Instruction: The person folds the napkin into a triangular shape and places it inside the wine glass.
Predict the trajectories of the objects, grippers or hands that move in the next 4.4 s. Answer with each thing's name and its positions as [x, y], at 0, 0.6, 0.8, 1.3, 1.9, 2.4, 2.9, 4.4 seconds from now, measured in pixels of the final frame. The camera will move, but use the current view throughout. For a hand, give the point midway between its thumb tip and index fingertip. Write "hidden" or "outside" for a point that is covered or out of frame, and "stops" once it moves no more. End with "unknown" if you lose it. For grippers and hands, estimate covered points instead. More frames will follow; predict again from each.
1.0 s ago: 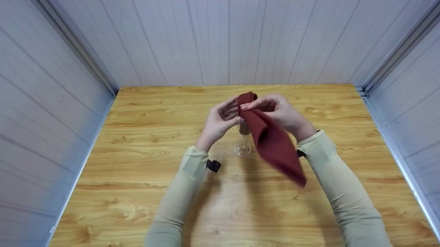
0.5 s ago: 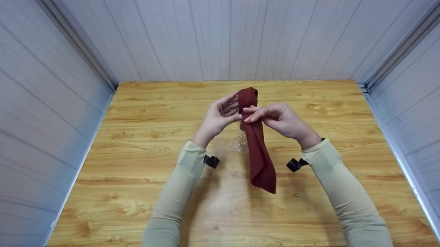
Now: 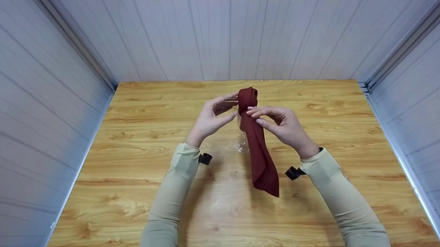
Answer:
dark red cloth napkin: [256, 137] [254, 132] [252, 131] [248, 126] [249, 121] [248, 114] stops
left hand: [235, 101] [237, 94] [233, 94] [233, 97] [231, 98] [229, 108] [236, 119] [236, 115]
right hand: [252, 118] [250, 121] [249, 124] [249, 127] [249, 127] [261, 116] [261, 110] [262, 113]

